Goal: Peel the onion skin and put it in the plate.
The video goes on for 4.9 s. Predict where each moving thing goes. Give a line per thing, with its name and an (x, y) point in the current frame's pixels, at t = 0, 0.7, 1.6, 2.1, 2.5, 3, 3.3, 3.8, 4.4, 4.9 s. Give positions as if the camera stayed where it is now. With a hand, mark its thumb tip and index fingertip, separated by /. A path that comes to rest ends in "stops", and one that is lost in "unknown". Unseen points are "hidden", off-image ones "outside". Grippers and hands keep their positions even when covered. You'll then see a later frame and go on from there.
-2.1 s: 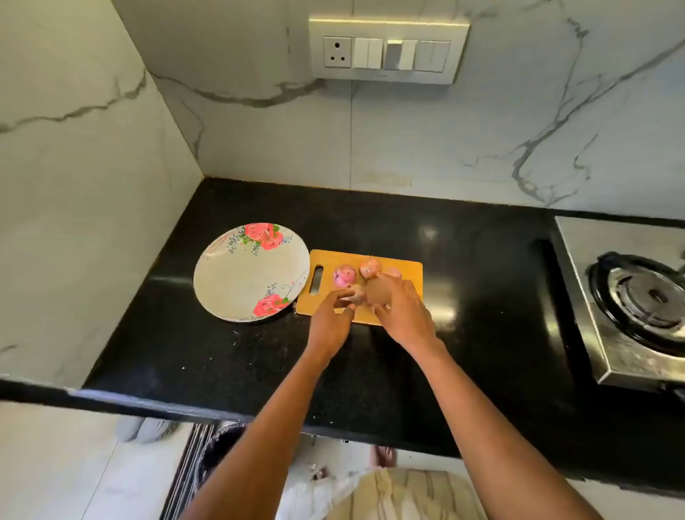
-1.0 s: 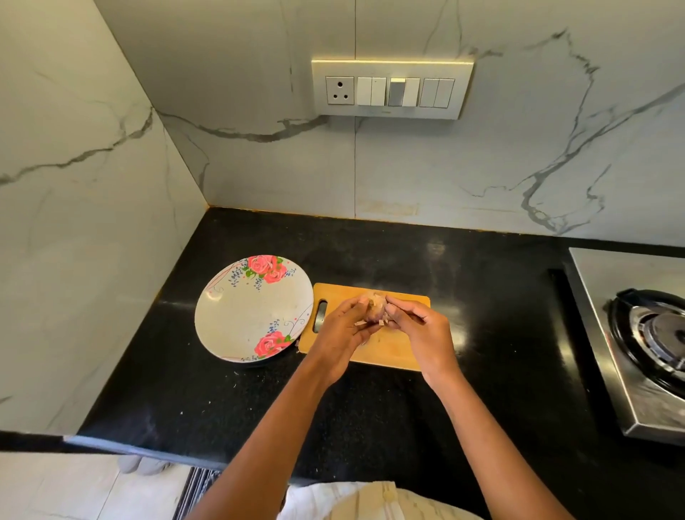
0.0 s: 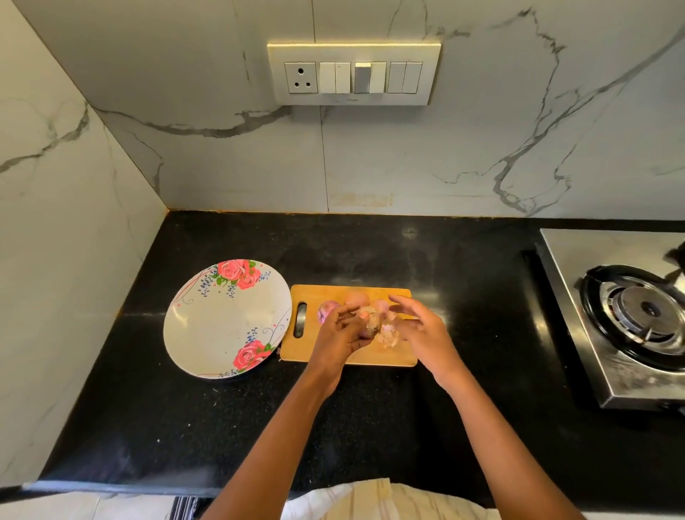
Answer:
small red onion: (369, 318) (371, 312) (357, 302) (364, 306) (360, 305) (356, 289) (358, 285) (359, 286) (356, 287) (357, 278)
left hand: (365, 314)/(363, 306) (362, 308)/(364, 299) (346, 291)/(358, 294) (359, 300)/(360, 289) (349, 300)/(356, 295) (351, 276)/(346, 277) (355, 274)/(346, 272) (356, 275)/(348, 271) (352, 276)/(347, 272) (345, 267)/(353, 266)
right hand: (386, 313)/(387, 297) (381, 294)/(378, 297) (364, 304)/(365, 290) (381, 294)/(377, 290) (379, 312)/(380, 303) (374, 295)/(372, 284) (375, 297)/(375, 288) (374, 298)/(373, 293) (371, 294)/(373, 293) (367, 290)/(369, 274)

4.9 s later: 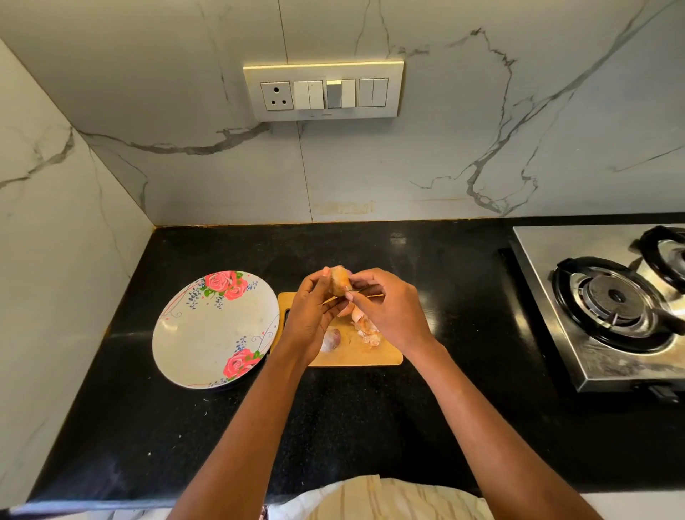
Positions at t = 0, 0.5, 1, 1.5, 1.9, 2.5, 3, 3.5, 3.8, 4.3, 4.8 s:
small red onion: (339, 282) (346, 286) (350, 289) (345, 291) (349, 292) (344, 292) (347, 291) (345, 295) (346, 295) (345, 294) (340, 293)
left hand: (327, 272)/(336, 272) (337, 270)/(345, 281) (338, 274)/(350, 284) (339, 275)/(337, 277) (343, 277)/(337, 274) (342, 281)/(333, 271) (349, 291)/(341, 275) (343, 292)/(338, 280) (341, 293)/(338, 281) (336, 294)/(339, 283) (329, 292)/(332, 283)
right hand: (349, 293)/(350, 278) (356, 286)/(356, 276) (363, 276)/(359, 277) (354, 296)/(352, 278) (362, 285)/(360, 282) (359, 292)/(357, 287) (367, 284)/(363, 284) (363, 287)/(358, 287) (372, 285)/(367, 283) (384, 285)/(380, 282) (358, 290)/(353, 287)

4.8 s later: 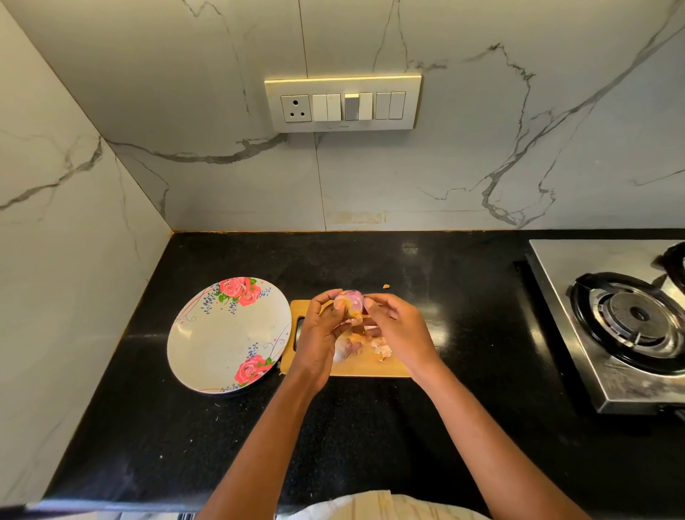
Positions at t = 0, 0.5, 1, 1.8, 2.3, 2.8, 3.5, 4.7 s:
right hand: (368, 302)/(363, 299) (370, 304)/(367, 292) (371, 302)/(372, 292) (352, 304)/(354, 293) (361, 306)/(361, 299) (364, 306)/(364, 302) (359, 306)/(361, 298) (354, 311)/(360, 302)

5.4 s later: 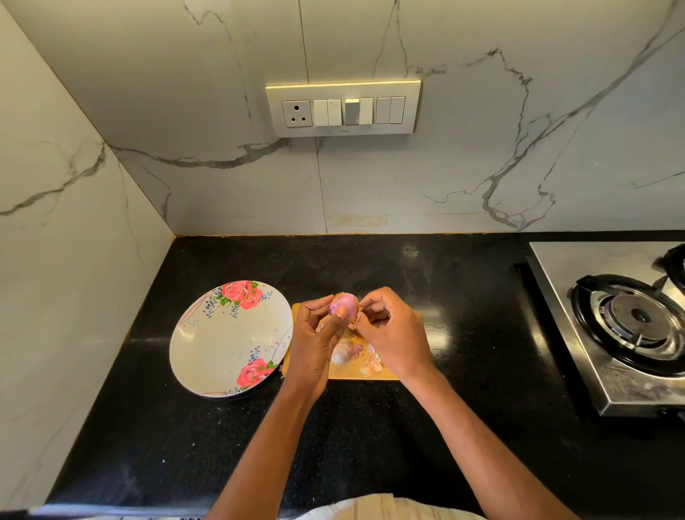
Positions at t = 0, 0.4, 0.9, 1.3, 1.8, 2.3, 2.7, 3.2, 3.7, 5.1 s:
right hand: (356, 315)/(360, 306) (353, 306)/(355, 294) (361, 304)/(362, 299) (361, 306)/(362, 297) (357, 304)/(358, 293) (358, 308)/(366, 294) (384, 296)/(381, 289) (354, 304)/(357, 291) (358, 307)/(356, 301) (356, 307)/(358, 301)

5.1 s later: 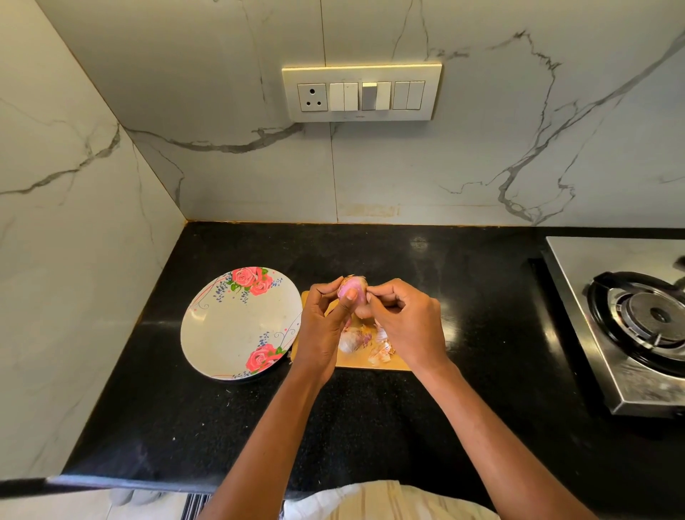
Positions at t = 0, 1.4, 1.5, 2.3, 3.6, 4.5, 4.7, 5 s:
left hand: (357, 293)/(344, 283) (332, 288)/(344, 282) (335, 288)/(346, 282) (342, 288)/(355, 286) (346, 291)/(352, 289) (352, 287)/(360, 285) (361, 293)/(356, 278) (361, 295)/(345, 269)
right hand: (367, 296)/(369, 291) (384, 291)/(377, 284) (372, 287)/(370, 274) (366, 300)/(362, 285) (372, 281)/(368, 280) (371, 283)/(370, 281) (377, 280)/(375, 278) (378, 294)/(373, 284)

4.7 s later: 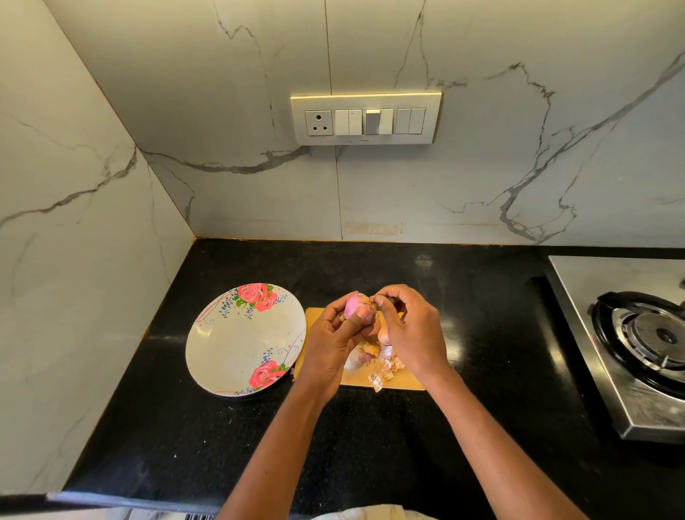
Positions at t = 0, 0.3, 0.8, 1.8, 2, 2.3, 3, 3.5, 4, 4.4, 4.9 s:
left hand: (365, 312)/(360, 296) (365, 313)/(349, 287) (360, 313)/(353, 289) (363, 316)/(357, 298) (365, 316)/(358, 296) (359, 323)/(355, 300) (363, 316)/(359, 294) (363, 327)/(356, 301) stops
right hand: (381, 298)/(378, 296) (382, 312)/(377, 302) (369, 310)/(365, 297) (376, 309)/(376, 306) (378, 307)/(379, 303) (396, 303)/(390, 299) (379, 306)/(379, 302) (395, 311)/(388, 308) (385, 307)/(377, 309) (377, 310)/(374, 306) (387, 303)/(383, 301)

